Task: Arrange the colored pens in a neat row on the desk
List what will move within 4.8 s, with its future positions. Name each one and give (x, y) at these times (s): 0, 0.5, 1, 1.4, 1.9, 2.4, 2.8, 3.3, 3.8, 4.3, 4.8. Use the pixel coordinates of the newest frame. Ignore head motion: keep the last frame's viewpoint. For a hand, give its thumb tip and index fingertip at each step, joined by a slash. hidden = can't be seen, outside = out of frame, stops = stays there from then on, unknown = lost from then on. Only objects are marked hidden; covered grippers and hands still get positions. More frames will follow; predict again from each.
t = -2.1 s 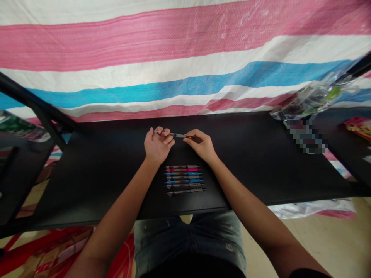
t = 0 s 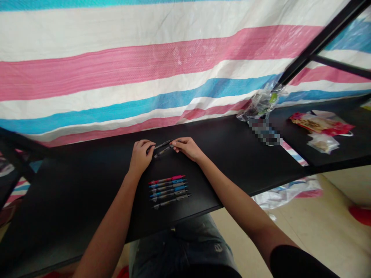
black and grey pen: (163, 151) (165, 149) (165, 150) (164, 151) (167, 148) (164, 147) (165, 146) (168, 143) stops
left hand: (152, 146)/(155, 145) (164, 153)/(166, 154) (162, 153)/(164, 151) (162, 154)/(163, 151) (158, 154)/(163, 150) (159, 151)/(158, 154) stops
right hand: (171, 144)/(171, 144) (167, 148)/(165, 148) (167, 150)/(167, 150) (167, 151)/(167, 151) (169, 147)/(168, 144) (171, 143)/(168, 142) (172, 141)/(170, 142) (176, 137)/(174, 137) stops

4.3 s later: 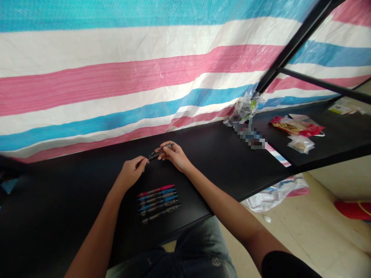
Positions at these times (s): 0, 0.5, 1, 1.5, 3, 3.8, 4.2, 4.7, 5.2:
left hand: (147, 160)/(148, 164) (149, 162)/(148, 163) (149, 162)/(147, 163) (148, 161)/(149, 164) (145, 159)/(147, 160) (143, 159)/(146, 154) (145, 158)/(149, 159) (145, 158)/(147, 155) (148, 161)/(151, 157)
right hand: (163, 148)/(162, 147) (163, 147)/(162, 147) (163, 149)/(161, 148) (161, 150)/(161, 148) (163, 149)/(161, 148) (164, 147)/(163, 146) (161, 150)/(158, 149) (164, 149)/(162, 147) (157, 154)/(156, 152)

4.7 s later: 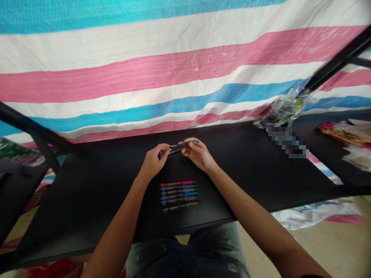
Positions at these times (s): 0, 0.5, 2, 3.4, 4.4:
black and grey pen: (179, 146) (177, 150) (178, 158) (170, 153) (171, 153)
left hand: (168, 152)/(170, 148) (171, 154)/(174, 151) (175, 160)/(177, 157) (173, 156)/(169, 153) (172, 154)/(172, 156)
right hand: (189, 144)/(187, 142) (182, 148)/(179, 147) (181, 151)/(186, 160) (279, 148)/(295, 137) (251, 142)/(251, 137)

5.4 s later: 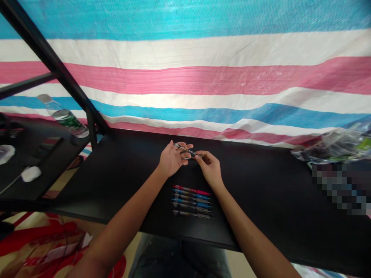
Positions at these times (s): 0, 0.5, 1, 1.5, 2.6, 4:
black and grey pen: (187, 150) (178, 147) (173, 147) (171, 147) (187, 151) (194, 157)
left hand: (175, 140)/(184, 144) (162, 139)/(164, 145) (156, 139)/(159, 144) (154, 138)/(161, 143) (179, 143)/(177, 145) (185, 157)/(185, 153)
right hand: (195, 156)/(195, 154) (202, 156)/(202, 155) (203, 160)/(202, 156) (203, 158)/(201, 156) (200, 158)/(196, 156) (200, 192)/(194, 192)

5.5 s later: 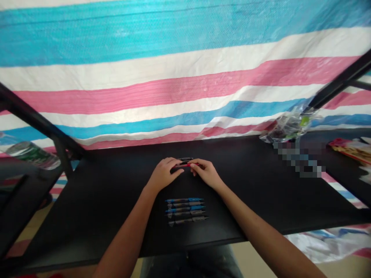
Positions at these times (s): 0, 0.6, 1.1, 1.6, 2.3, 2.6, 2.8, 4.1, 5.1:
pink pen: (184, 165) (183, 169) (183, 173) (183, 168) (182, 171) (185, 169) (186, 166) stops
left hand: (182, 169)/(183, 164) (180, 171)/(182, 173) (180, 175)/(180, 175) (179, 172)/(180, 170) (179, 174)/(177, 179) (179, 174)/(182, 172) (179, 173)/(179, 175) (177, 169)/(178, 170) (180, 169)/(178, 173)
right hand: (190, 164)/(188, 164) (186, 168)/(184, 168) (186, 169)/(188, 175) (186, 168)/(185, 171) (184, 171)/(186, 170) (188, 168)/(189, 164) (193, 161)/(192, 161) (189, 167)/(189, 156) (193, 165)/(196, 152)

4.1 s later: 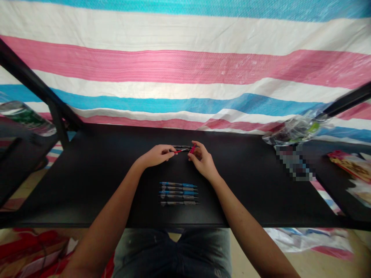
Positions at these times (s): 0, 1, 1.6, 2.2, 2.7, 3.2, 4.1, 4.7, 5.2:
left hand: (176, 155)/(177, 156) (178, 155)/(176, 159) (183, 159)/(183, 160) (179, 156)/(178, 160) (180, 156)/(179, 159) (181, 158)/(175, 163) (182, 157)/(181, 162) stops
right hand: (188, 154)/(189, 145) (193, 153)/(197, 141) (185, 156)/(187, 151) (202, 145)/(205, 145) (192, 149)/(196, 148) (190, 152)/(189, 151) (188, 153)/(189, 152) (191, 151)/(191, 151) (190, 152)/(189, 154)

